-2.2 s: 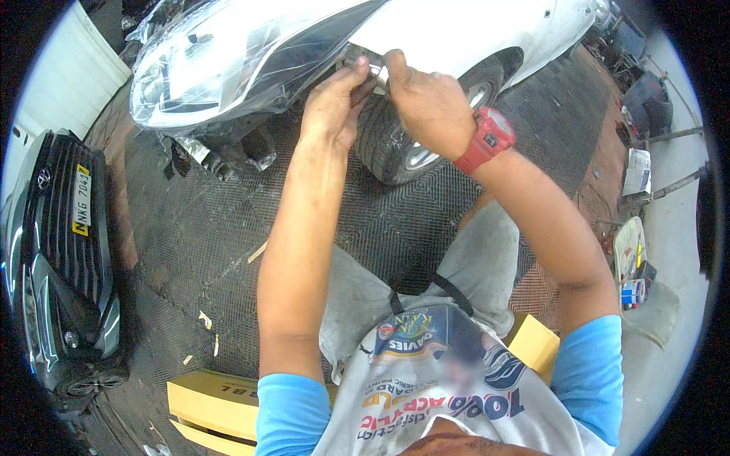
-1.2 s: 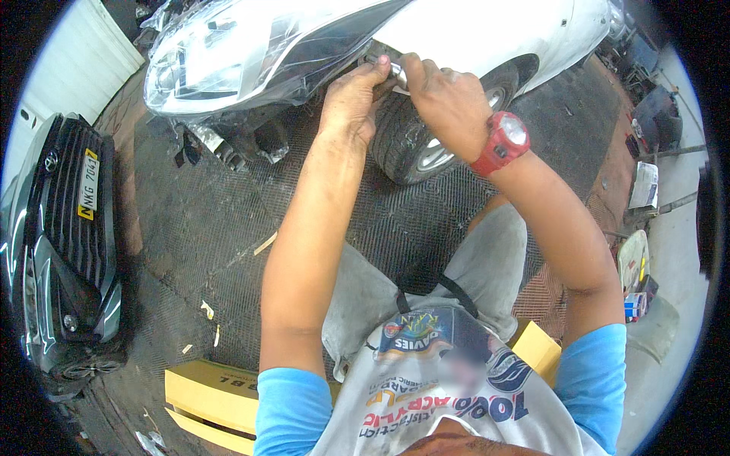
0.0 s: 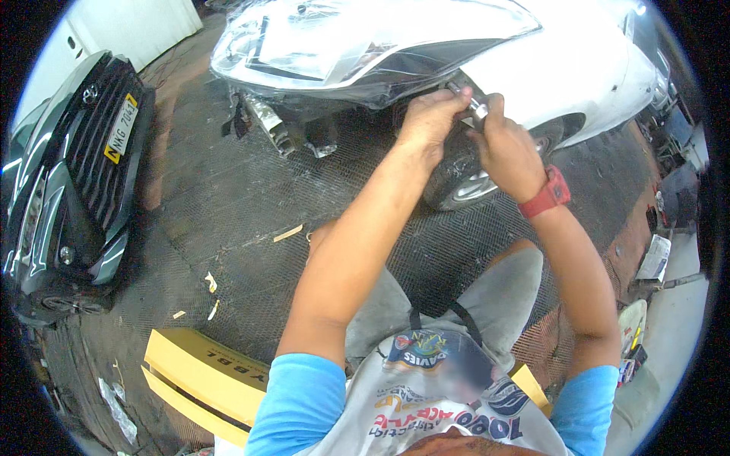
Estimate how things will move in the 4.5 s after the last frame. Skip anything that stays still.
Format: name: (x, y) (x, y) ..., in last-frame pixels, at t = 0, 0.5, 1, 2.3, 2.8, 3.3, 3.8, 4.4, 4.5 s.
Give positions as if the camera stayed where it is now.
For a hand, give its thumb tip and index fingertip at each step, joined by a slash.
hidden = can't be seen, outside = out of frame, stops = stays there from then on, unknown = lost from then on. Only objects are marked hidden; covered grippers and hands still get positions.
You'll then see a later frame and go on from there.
ratchet wrench with teal handle: (478, 117) (455, 147) (471, 117) (455, 148) (472, 128) (474, 116) (472, 123) (476, 121) (444, 149)
left hand: (469, 89)/(471, 97) (463, 89)/(469, 97) (465, 89)/(468, 96) (461, 87)/(467, 91) (468, 86)/(470, 89) (466, 88)/(467, 90) (467, 85)/(469, 91) (445, 103)/(447, 108) (423, 109)/(420, 111)
right hand: (478, 131)/(491, 111) (462, 127)/(469, 112) (476, 130)/(488, 106) (461, 131)/(477, 106) (467, 132)/(484, 109) (482, 126)/(491, 98) (465, 131)/(483, 110) (465, 126)/(478, 107) (459, 111)/(450, 109)

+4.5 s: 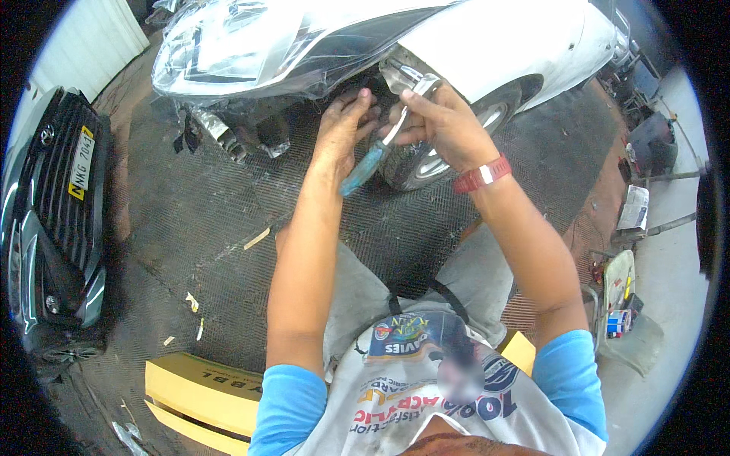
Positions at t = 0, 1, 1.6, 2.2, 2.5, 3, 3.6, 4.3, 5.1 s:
ratchet wrench with teal handle: (394, 129) (426, 89) (456, 68) (436, 75) (444, 64) (418, 87) (400, 122) (406, 127) (428, 90)
left hand: (368, 92)/(367, 94) (393, 63)/(384, 52) (389, 63)/(379, 49) (386, 62)/(378, 51) (387, 61)/(378, 50) (384, 61)/(375, 52) (389, 61)/(378, 51) (402, 63)/(420, 76) (411, 59)/(419, 65)
right hand: (404, 87)/(396, 88) (424, 97)/(439, 82) (447, 90)/(427, 71) (441, 87)/(425, 71) (433, 85)/(420, 69) (414, 94)/(434, 75) (415, 72)/(404, 86) (418, 82)/(405, 94) (428, 102)/(436, 78)

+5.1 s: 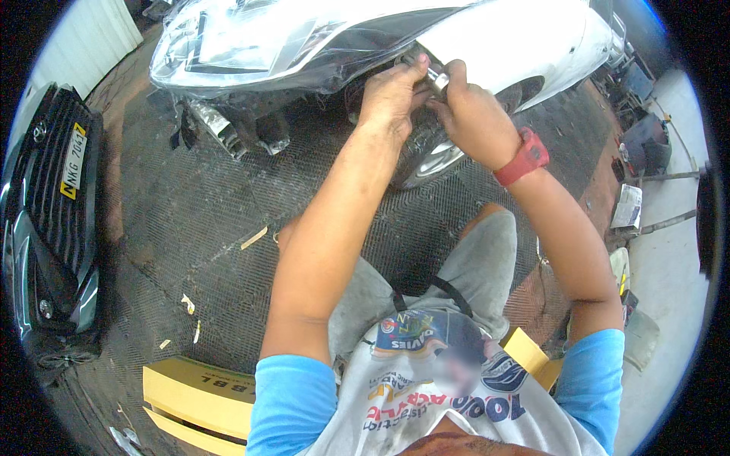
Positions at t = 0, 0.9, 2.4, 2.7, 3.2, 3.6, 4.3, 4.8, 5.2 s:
ratchet wrench with teal handle: (439, 89) (429, 120) (442, 114) (444, 112) (454, 112) (455, 112) (453, 105) (455, 115) (452, 113)
left hand: (423, 57)/(429, 63) (424, 56)/(426, 61) (433, 54)/(437, 69) (357, 87)/(368, 90) (243, 82)/(230, 75) (294, 83)/(279, 76) (215, 86)/(208, 81) (217, 73)/(216, 71) (217, 76)/(213, 77)
right hand: (438, 100)/(448, 77) (421, 95)/(442, 84) (433, 92)/(446, 69) (433, 95)/(446, 76) (446, 87)/(455, 76) stops

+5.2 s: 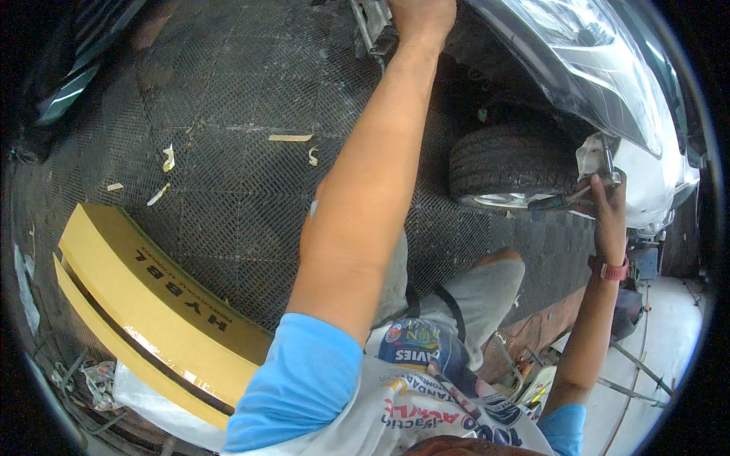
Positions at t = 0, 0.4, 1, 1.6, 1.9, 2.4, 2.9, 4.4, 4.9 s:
ratchet wrench with teal handle: (582, 192) (577, 189) (577, 187) (578, 195) (578, 194) (572, 205) (554, 247) (535, 245) (537, 249)
left hand: outside outside outside outside outside outside outside (493, 28)/(483, 15) (484, 12)/outside
right hand: (595, 177)/(599, 172) (591, 174)/(596, 169) (589, 169)/(594, 165) (590, 176)/(597, 169) (589, 177)/(594, 166) (579, 196)/(586, 182) (566, 233)/(578, 219) (544, 233)/(558, 216) (543, 236)/(554, 219)

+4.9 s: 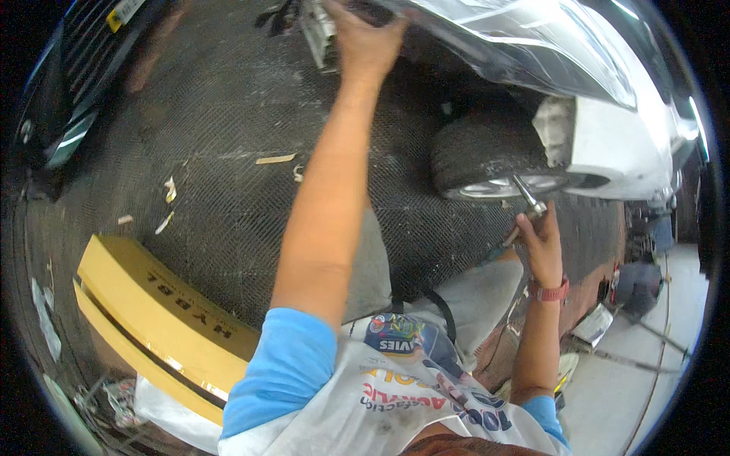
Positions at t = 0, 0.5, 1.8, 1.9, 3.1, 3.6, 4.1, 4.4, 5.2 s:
ratchet wrench with teal handle: (516, 231) (552, 171) (522, 157) (531, 136) (518, 151) (493, 222) (460, 193) (474, 161) (493, 161)
left hand: (401, 8)/outside (403, 34)/(365, 30) (516, 101)/(498, 87) (482, 108)/(463, 96) outside unknown
right hand: (518, 217)/(532, 198) (554, 154)/(569, 145) (533, 143)/(549, 132) (530, 145)/(546, 134) (517, 137)/(517, 143) (522, 187)/(513, 195) (495, 167)/(471, 178) (490, 131)/(464, 152) (496, 137)/(489, 153)

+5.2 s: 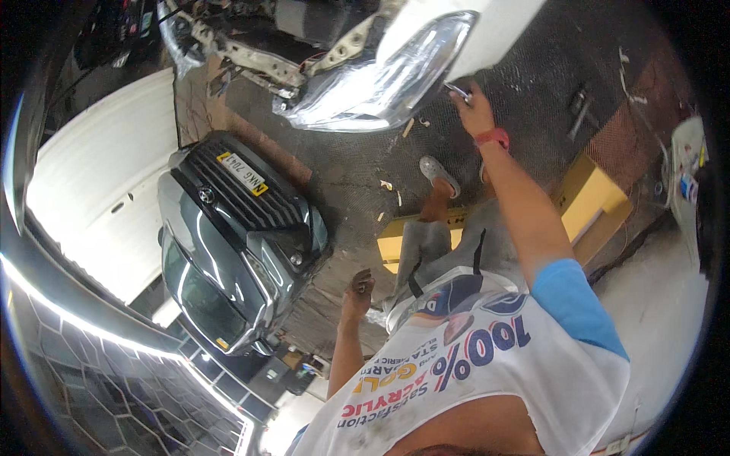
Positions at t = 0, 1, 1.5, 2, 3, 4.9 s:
ratchet wrench with teal handle: (464, 97) (478, 90) (496, 99) (519, 101) (524, 122) hidden
left hand: (373, 282)/(368, 272) (384, 287)/(380, 280) (343, 263)/(341, 258) (316, 245)/(315, 238) (298, 106)/(286, 93) (95, 210)/(88, 212)
right hand: (452, 93)/(462, 86) (466, 81)/(469, 82) (496, 74)/(507, 78) (519, 80)/(526, 82) (529, 91)/(530, 92) (266, 121)/(274, 105)

